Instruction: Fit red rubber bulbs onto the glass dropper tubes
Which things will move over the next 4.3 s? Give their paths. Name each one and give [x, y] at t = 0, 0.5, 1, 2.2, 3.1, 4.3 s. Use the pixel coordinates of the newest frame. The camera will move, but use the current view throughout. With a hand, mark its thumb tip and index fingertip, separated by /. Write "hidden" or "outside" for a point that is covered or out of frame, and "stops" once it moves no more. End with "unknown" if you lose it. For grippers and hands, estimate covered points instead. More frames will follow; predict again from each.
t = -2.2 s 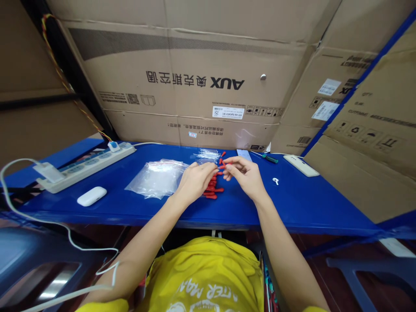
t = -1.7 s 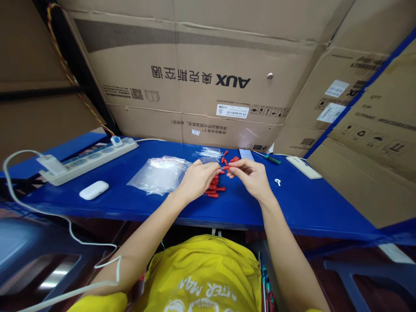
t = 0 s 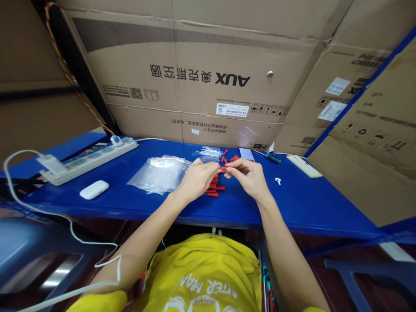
red rubber bulb: [224, 168] [225, 167] [224, 167] [214, 160] [214, 164] [214, 164]
clear glass dropper tube: hidden hidden [218, 168] [206, 162] [206, 164] hidden
left hand: [221, 170]/[214, 179] [220, 169]/[218, 175] [219, 168]/[219, 172] [202, 158]/[203, 158] [203, 159]/[204, 160] [211, 163]/[213, 165]
right hand: [226, 169]/[227, 169] [227, 168]/[227, 164] [227, 167]/[229, 167] [212, 161]/[212, 162] [221, 163]/[220, 165] [243, 162]/[242, 160]

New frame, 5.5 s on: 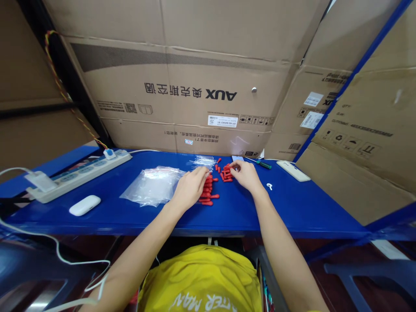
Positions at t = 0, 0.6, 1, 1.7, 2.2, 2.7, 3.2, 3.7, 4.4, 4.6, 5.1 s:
red rubber bulb: [231, 166] [221, 174] stops
clear glass dropper tube: [210, 171] [212, 171] [214, 174] [215, 176] stops
left hand: [207, 174]/[209, 178] [209, 176]/[210, 179] [210, 177]/[212, 183] [210, 179]/[214, 182] [211, 181]/[213, 184] [212, 180]/[212, 182] stops
right hand: [232, 170]/[229, 169] [221, 177]/[223, 175] [218, 178]/[221, 175] [218, 178]/[222, 176] [218, 180]/[220, 178] [218, 179]/[219, 176] [222, 177]/[224, 173] stops

